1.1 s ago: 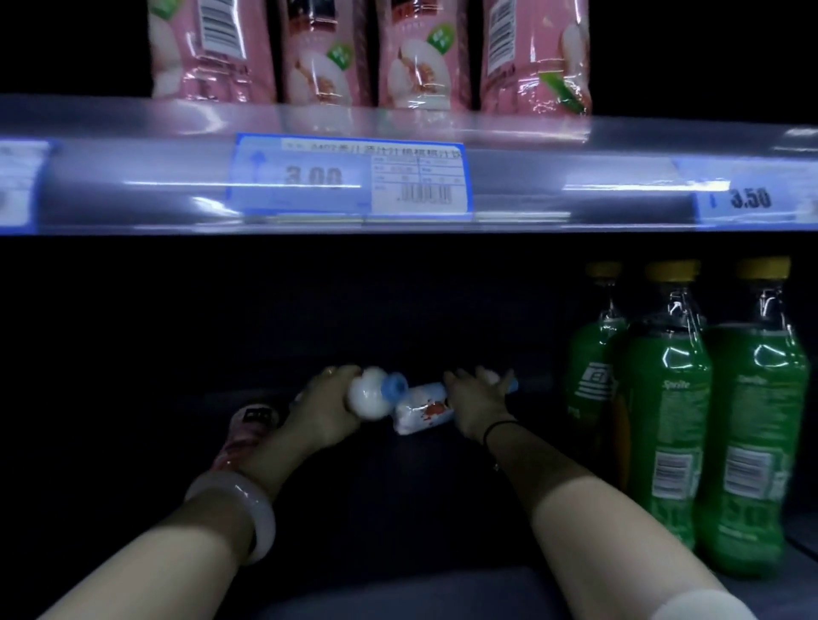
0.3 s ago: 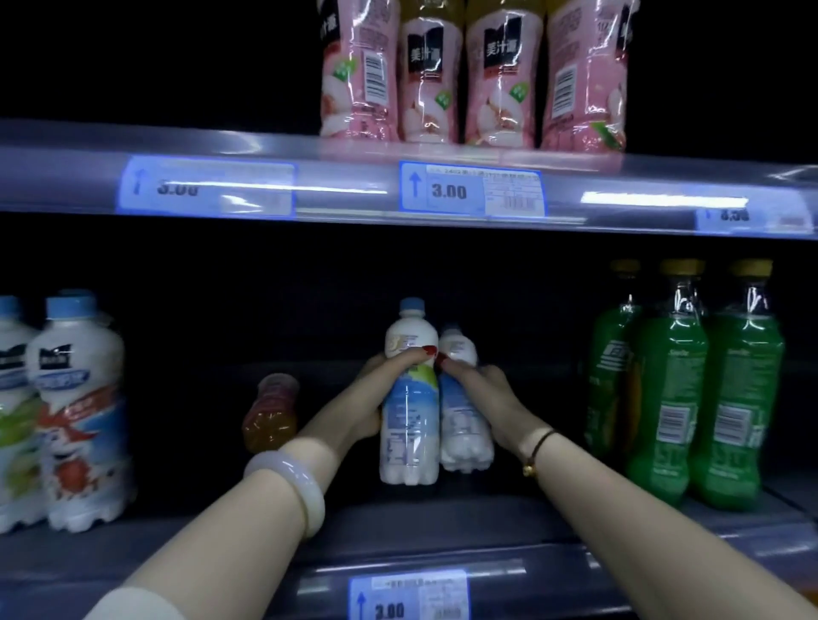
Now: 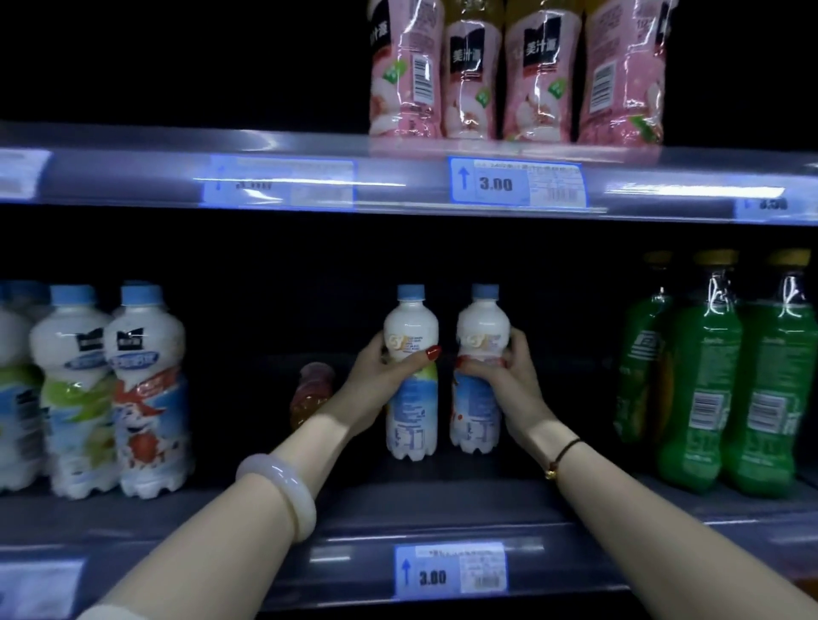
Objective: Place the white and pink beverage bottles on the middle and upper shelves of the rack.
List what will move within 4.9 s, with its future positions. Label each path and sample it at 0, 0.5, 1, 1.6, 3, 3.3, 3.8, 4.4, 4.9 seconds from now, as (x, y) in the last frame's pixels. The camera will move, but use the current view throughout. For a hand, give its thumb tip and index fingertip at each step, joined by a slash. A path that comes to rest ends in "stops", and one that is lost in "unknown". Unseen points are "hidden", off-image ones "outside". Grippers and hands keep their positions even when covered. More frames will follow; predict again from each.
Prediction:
white bottle with blue cap and green-blue label: (410, 373) (419, 382) (419, 382) (419, 382) (419, 382) (419, 382) (401, 375) (255, 366) hidden
white bottle with blue cap and red-blue label: (479, 371) (470, 372) (479, 378) (479, 378) (479, 378) (479, 378) (453, 373) (300, 369) (235, 362)
pink-label peach juice bottle with yellow cap: (311, 394) (316, 402) (323, 414) (367, 401) (671, 67) (665, 58) stops
left hand: (430, 352)/(418, 334) (352, 364)/(323, 361) (337, 407)/(336, 413) (329, 517)/(332, 424) (641, 97)/(638, 63) (660, 109)/(648, 111) (424, 416)/(385, 391) (256, 397)/(231, 385) (223, 421)/(218, 347)
right hand: (460, 366)/(482, 335) (450, 372)/(477, 337) (407, 369)/(411, 401) (307, 478)/(330, 425) (686, 77)/(682, 83) (758, 73)/(784, 68) (434, 398)/(441, 371) (273, 389)/(300, 365) (226, 391)/(245, 362)

